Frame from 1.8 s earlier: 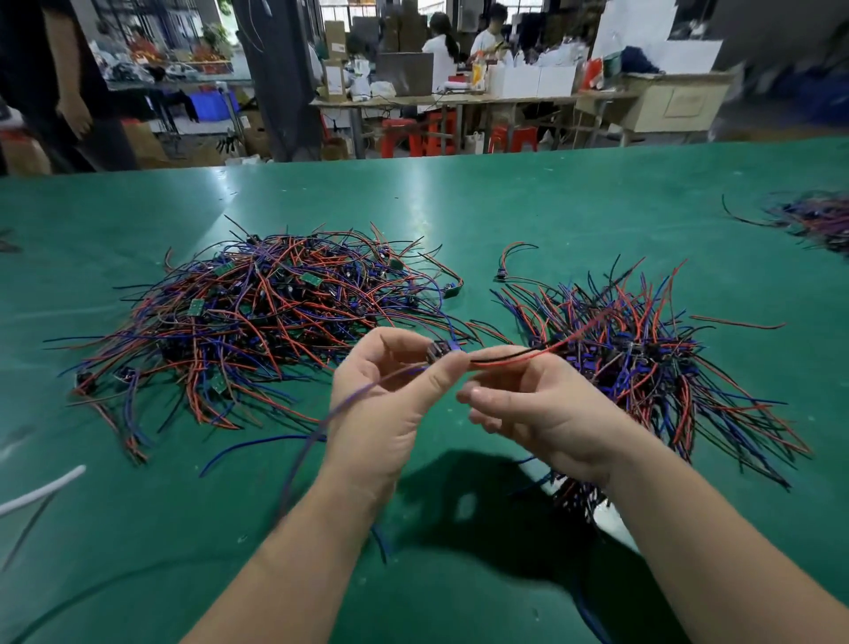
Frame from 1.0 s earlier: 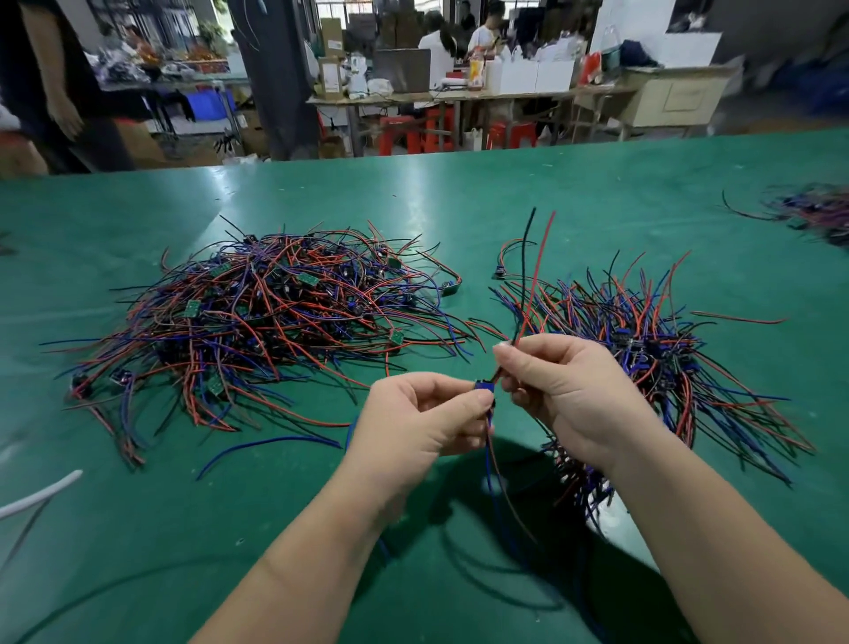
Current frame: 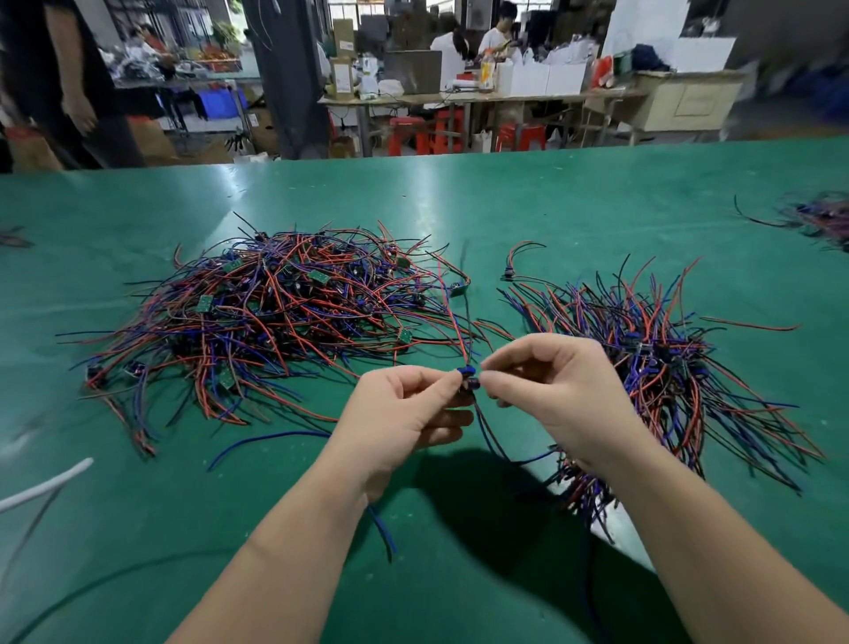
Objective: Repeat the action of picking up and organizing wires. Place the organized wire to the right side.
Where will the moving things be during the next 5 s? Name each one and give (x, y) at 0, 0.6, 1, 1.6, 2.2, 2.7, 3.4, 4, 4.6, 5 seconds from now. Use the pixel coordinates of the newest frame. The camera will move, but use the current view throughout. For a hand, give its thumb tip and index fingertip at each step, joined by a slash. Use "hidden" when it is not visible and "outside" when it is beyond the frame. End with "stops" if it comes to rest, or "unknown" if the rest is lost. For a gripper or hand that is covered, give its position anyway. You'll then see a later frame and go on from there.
small circuit board with red, black and blue wires: (468, 377) (585, 286) hidden hidden hidden hidden hidden hidden hidden hidden
small circuit board with red, black and blue wires: hidden hidden hidden hidden (480, 342) (481, 381) (526, 453) (468, 349) (519, 361) (492, 381)
left hand: (463, 375)/(470, 387) (362, 353)/(365, 350) (294, 399)/(303, 368) (505, 401)/(515, 395) (475, 347)/(496, 354) (490, 377)/(497, 403) (535, 476)/(521, 487) (474, 353)/(466, 358) (484, 353)/(497, 391) (508, 388)/(514, 410)
right hand: (475, 381)/(481, 373) (580, 297)/(582, 277) (637, 331)/(642, 306) (502, 334)/(469, 347) (501, 369)/(491, 341) (486, 361)/(468, 373) (615, 296)/(610, 304) (482, 366)/(483, 362) (510, 346)/(532, 354) (489, 371)/(487, 373)

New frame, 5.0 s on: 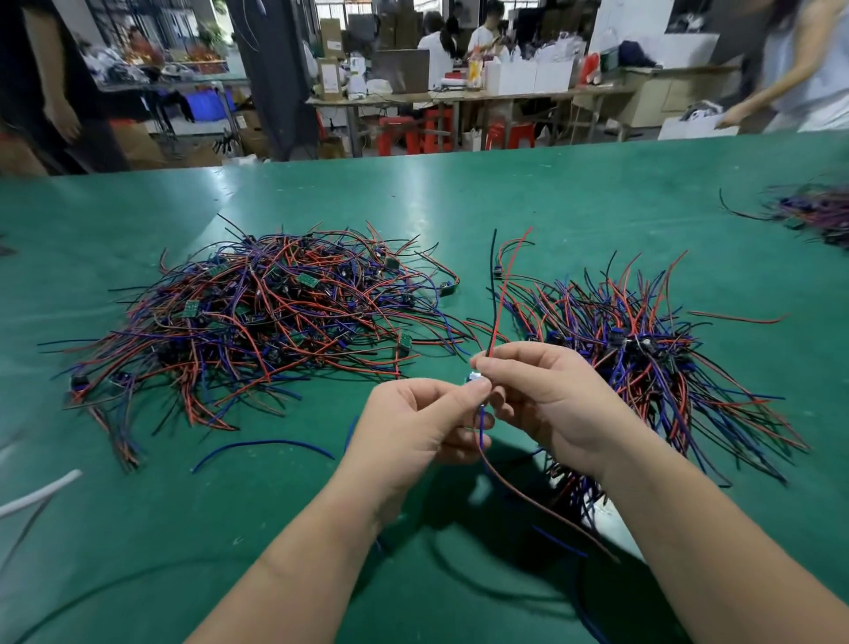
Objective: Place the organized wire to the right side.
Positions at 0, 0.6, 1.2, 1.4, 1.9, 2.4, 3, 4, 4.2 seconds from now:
small circuit board with red, black and blue wires: (478, 381) (498, 456) (498, 337) (592, 296) hidden hidden hidden hidden hidden
small circuit board with red, black and blue wires: hidden hidden hidden hidden (347, 323) (523, 310) (477, 388) (456, 407) (435, 341)
left hand: (493, 387)/(499, 409) (512, 470)/(487, 489) (412, 343)/(417, 379) (310, 358)/(293, 327) (311, 338)/(316, 339) (464, 380)/(467, 374) (482, 390)/(475, 390) (461, 396)/(506, 376) (423, 338)/(448, 324)
right hand: (475, 371)/(472, 373) (603, 295)/(626, 281) (486, 354)/(485, 328) (581, 301)/(581, 280) (600, 313)/(593, 282) (536, 304)/(493, 299) (476, 375)/(476, 375) (554, 319)/(545, 328) (451, 415)/(450, 371)

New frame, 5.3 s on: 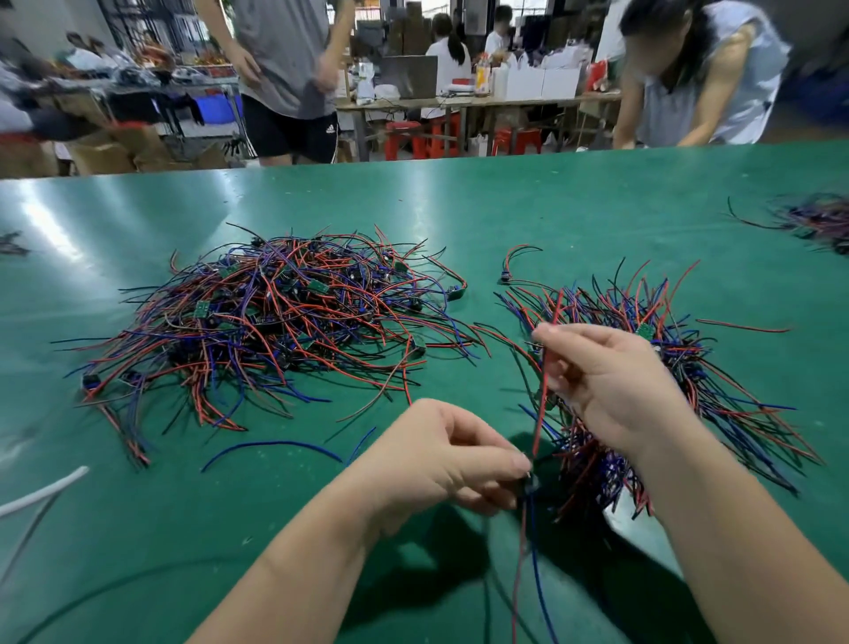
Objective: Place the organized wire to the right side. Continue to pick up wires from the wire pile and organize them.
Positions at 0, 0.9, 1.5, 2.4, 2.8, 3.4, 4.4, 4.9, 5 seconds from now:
small circuit board with red, black and blue wires: (528, 481) (519, 355) hidden hidden hidden hidden hidden hidden hidden
small green circuit board with red and black wires: (417, 351) (417, 351) (417, 351) (557, 323) (611, 358) (523, 370) (482, 283) stops
left hand: (527, 470)/(522, 476) (473, 390)/(481, 402) (390, 394)/(396, 393) (497, 408)/(499, 406) (521, 460)/(527, 450) (494, 394)/(501, 405) (383, 397)/(358, 369) (330, 370)/(297, 347) (321, 367)/(289, 349)
right hand: (530, 333)/(536, 336) (515, 346)/(517, 337) (632, 311)/(626, 281) (516, 334)/(502, 354) (529, 333)/(522, 320) (527, 357)/(535, 280) (471, 300)/(482, 276) (411, 424)/(396, 398) (429, 393)/(417, 359)

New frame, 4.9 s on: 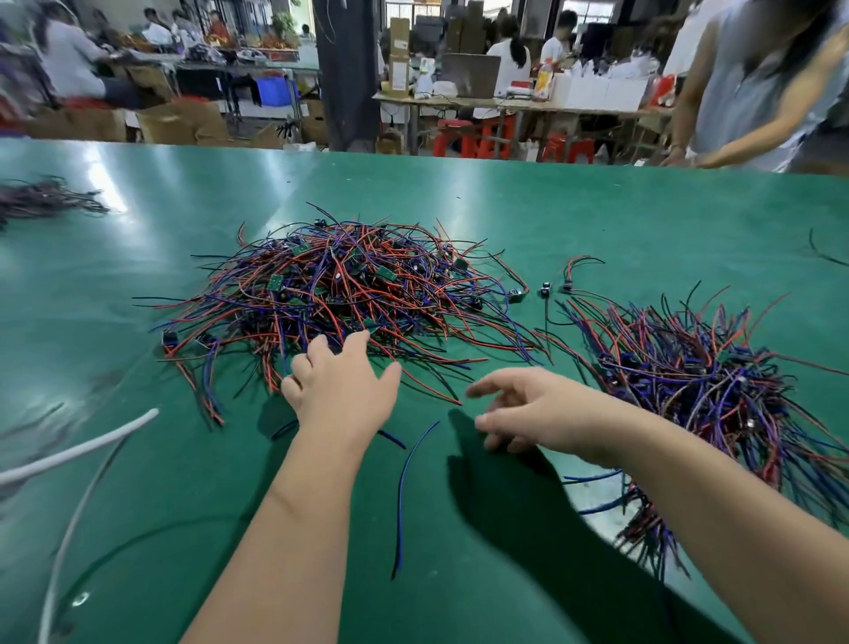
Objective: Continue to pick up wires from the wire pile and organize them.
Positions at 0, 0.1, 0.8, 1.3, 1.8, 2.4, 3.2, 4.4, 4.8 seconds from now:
small circuit board with red, black and blue wires: hidden hidden hidden (546, 365) (529, 321) (566, 391) (554, 419) (524, 345) (596, 363)
left hand: (395, 358)/(362, 331) (386, 353)/(353, 331) (556, 386)/(565, 378) (545, 390)/(507, 432) (541, 340)/(568, 328) (570, 395)/(577, 417) (576, 413)/(570, 414) (510, 334)/(509, 334) (569, 426)/(606, 414)
right hand: (476, 421)/(460, 394) (496, 393)/(484, 357) (615, 319)/(551, 327) (636, 334)/(644, 304) (624, 338)/(633, 311) (569, 348)/(525, 376) (566, 374)/(572, 379) (532, 403)/(534, 380) (605, 342)/(606, 339)

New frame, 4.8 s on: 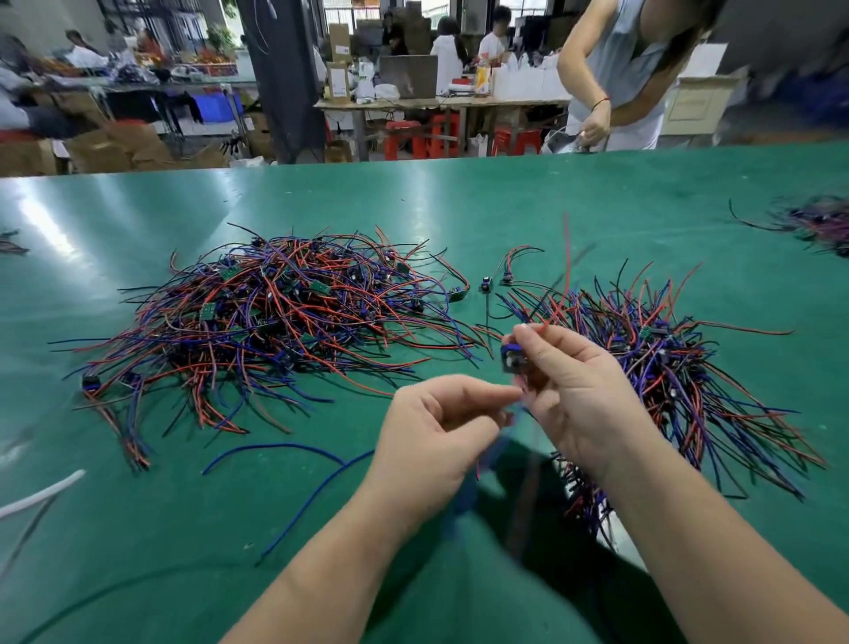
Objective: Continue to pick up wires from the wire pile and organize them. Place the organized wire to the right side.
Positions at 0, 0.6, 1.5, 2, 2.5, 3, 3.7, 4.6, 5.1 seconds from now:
small circuit board with red, black and blue wires: (513, 357) (485, 388) (471, 398) (483, 415) (494, 459) (468, 370) hidden hidden hidden
small circuit board with red, black and blue wires: hidden hidden hidden hidden hidden hidden hidden (513, 420) (433, 336)
left hand: (498, 421)/(524, 407) (494, 403)/(491, 388) (485, 415)/(473, 407) (489, 437)/(482, 425) (504, 481)/(491, 455) (471, 387)/(474, 378) (279, 381)/(259, 357) (520, 456)/(528, 453) (417, 338)/(457, 348)
right hand: (519, 335)/(520, 332) (487, 371)/(477, 362) (488, 394)/(485, 383) (534, 337)/(540, 343) (608, 303)/(630, 321) (468, 395)/(464, 366) (606, 330)/(618, 295) (501, 345)/(474, 337) (497, 385)/(493, 348)

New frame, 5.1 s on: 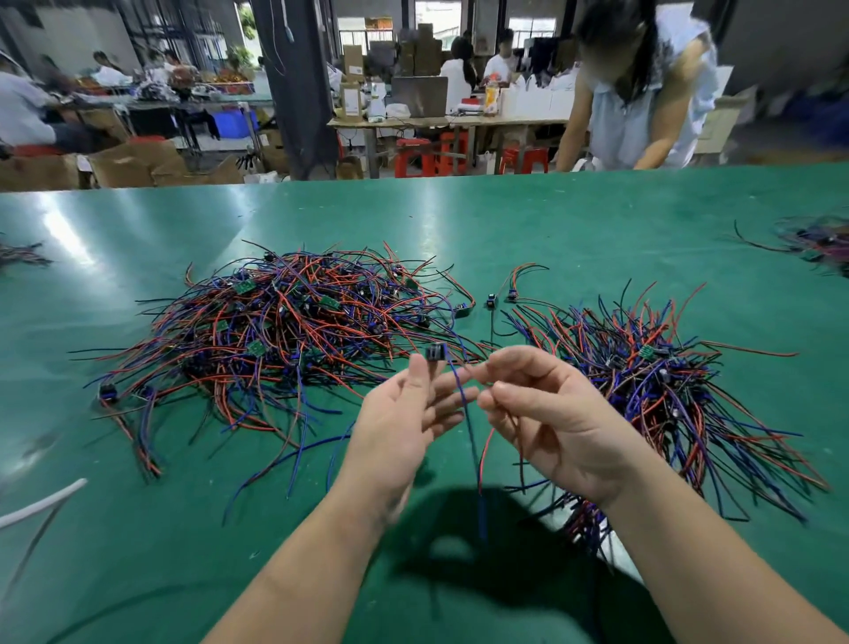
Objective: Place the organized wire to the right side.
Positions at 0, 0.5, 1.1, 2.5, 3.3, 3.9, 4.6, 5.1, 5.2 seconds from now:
small circuit board with red, black and blue wires: (436, 352) (445, 370) (496, 447) (489, 407) (469, 413) hidden hidden hidden hidden
small circuit board with red, black and blue wires: hidden hidden hidden hidden hidden hidden (503, 364) (506, 383) (502, 385)
left hand: (421, 354)/(460, 364) (439, 365)/(465, 370) (509, 430)/(515, 454) (497, 407)/(493, 407) (468, 397)/(460, 413) (332, 396)/(318, 383) (509, 426)/(516, 409) (501, 395)/(502, 402) (505, 398)/(510, 404)
right hand: (496, 402)/(493, 365) (478, 375)/(454, 382) (562, 328)/(571, 330) (478, 383)/(481, 378) (447, 440)/(442, 399) (577, 365)/(593, 333) (513, 357)/(491, 328) (523, 357)/(517, 323) (514, 360)/(505, 324)

